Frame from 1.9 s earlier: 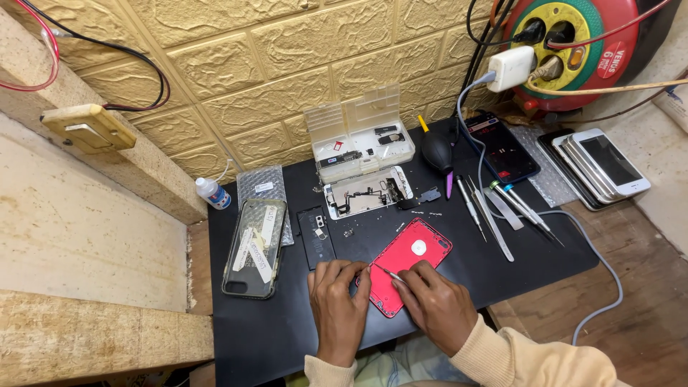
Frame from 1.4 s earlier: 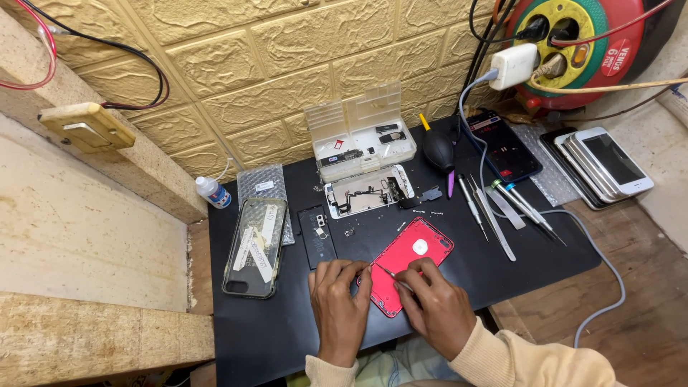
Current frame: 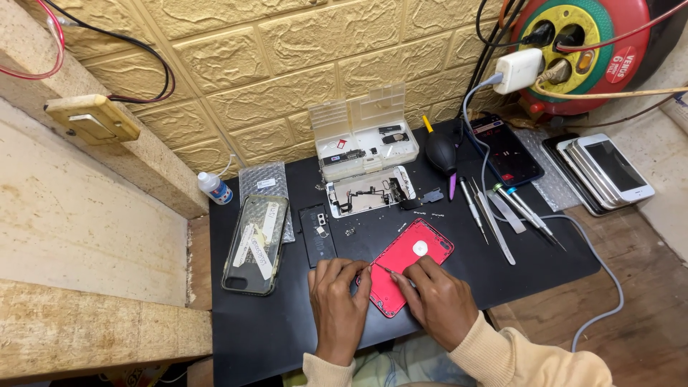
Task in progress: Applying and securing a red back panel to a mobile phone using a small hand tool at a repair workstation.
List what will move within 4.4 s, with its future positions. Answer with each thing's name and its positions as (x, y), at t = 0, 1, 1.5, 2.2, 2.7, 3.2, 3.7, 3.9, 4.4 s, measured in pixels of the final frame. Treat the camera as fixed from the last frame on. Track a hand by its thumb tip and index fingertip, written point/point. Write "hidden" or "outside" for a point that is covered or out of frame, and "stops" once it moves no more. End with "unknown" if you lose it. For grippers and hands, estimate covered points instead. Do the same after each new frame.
silver precision screwdriver: (400, 278) (405, 253) (398, 249) (396, 265) stops
left hand: (368, 269)/(369, 267) (364, 270)/(366, 267) (362, 271)/(365, 266) (364, 267)/(358, 253) (362, 265)/(362, 256) (362, 265)/(364, 261) stops
right hand: (396, 277)/(409, 282) (396, 251)/(397, 250) (389, 247)/(391, 244) (392, 264)/(391, 265) (389, 268)/(390, 270) stops

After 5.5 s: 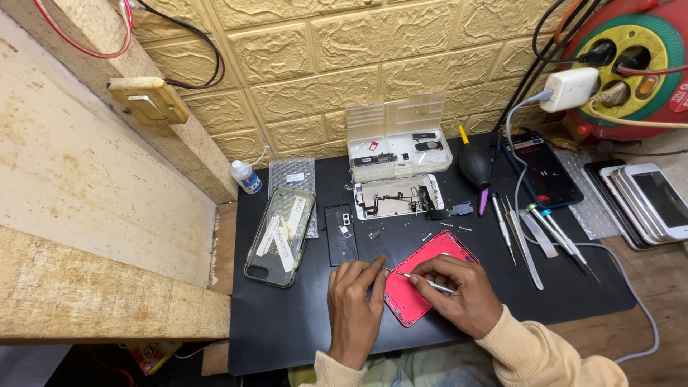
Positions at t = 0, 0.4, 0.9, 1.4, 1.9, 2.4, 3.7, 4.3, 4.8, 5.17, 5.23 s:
silver precision screwdriver: (423, 281) (433, 289) (424, 296) (425, 297) (423, 296) (420, 298) (428, 301) (430, 302) (430, 303) (426, 298) (426, 298)
left hand: (384, 272)/(385, 257) (382, 278)/(386, 264) (381, 280)/(385, 272) stops
right hand: (413, 279)/(415, 281) (426, 288)/(429, 286) (420, 297)/(421, 293) (418, 296)/(420, 292) (417, 295)/(420, 292) (412, 297)/(415, 293) (417, 296)/(420, 298) (419, 297)/(421, 299) (418, 297)/(421, 301) (418, 295)/(423, 294) (418, 295)/(423, 294)

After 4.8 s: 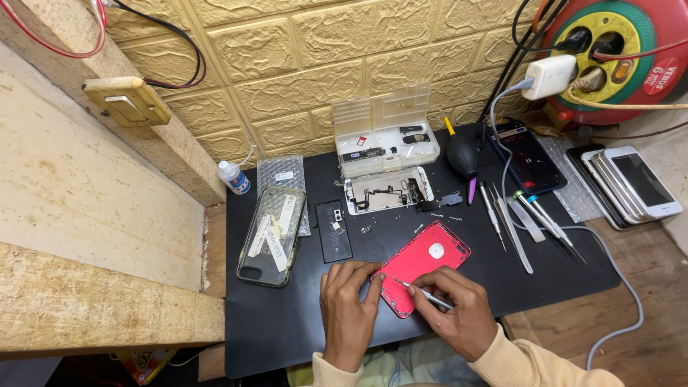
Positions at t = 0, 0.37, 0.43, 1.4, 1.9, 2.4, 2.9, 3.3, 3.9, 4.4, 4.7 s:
silver precision screwdriver: (424, 293) (419, 288) (419, 289) (418, 288) (415, 289) stops

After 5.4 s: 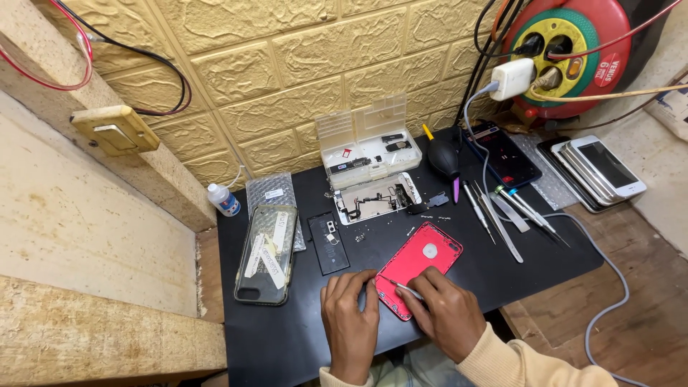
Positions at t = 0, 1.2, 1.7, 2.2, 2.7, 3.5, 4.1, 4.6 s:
silver precision screwdriver: (409, 290) (409, 290) (410, 289) (411, 290) (454, 259) (423, 218) (409, 230) (417, 224)
left hand: (372, 282)/(376, 274) (371, 281)/(377, 273) (371, 281)/(377, 273) (371, 282)/(377, 274) (435, 317)/(384, 260) (400, 299)/(384, 254) stops
right hand: (400, 291)/(414, 295) (399, 289)/(416, 292) (399, 288)/(418, 294) (402, 288)/(415, 293) (452, 263)/(455, 268) (421, 228)/(421, 227) (419, 232)/(414, 226) (419, 230)/(416, 225)

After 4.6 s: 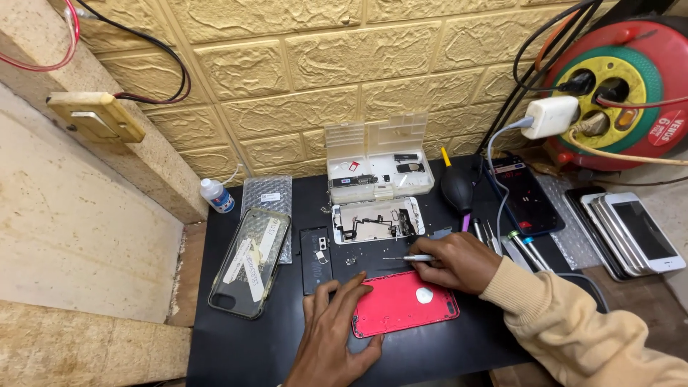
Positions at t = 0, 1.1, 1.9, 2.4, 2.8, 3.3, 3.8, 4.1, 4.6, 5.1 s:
silver precision screwdriver: (416, 258) (431, 256) (415, 268) (410, 270) (421, 261) (413, 264) (416, 262) (414, 263) (415, 264) (436, 244)
left hand: (381, 337)/(371, 289) (396, 267)/(398, 274) (384, 271)/(388, 264) (393, 275)/(393, 269) stops
right hand: (417, 266)/(414, 258) (415, 272)/(414, 267) (409, 276)/(412, 273) (406, 279)/(412, 276) (416, 273)/(415, 270) (408, 273)/(407, 269) (413, 271)/(408, 270) (409, 273)/(407, 269) (414, 272)/(407, 268) (433, 249)/(436, 245)

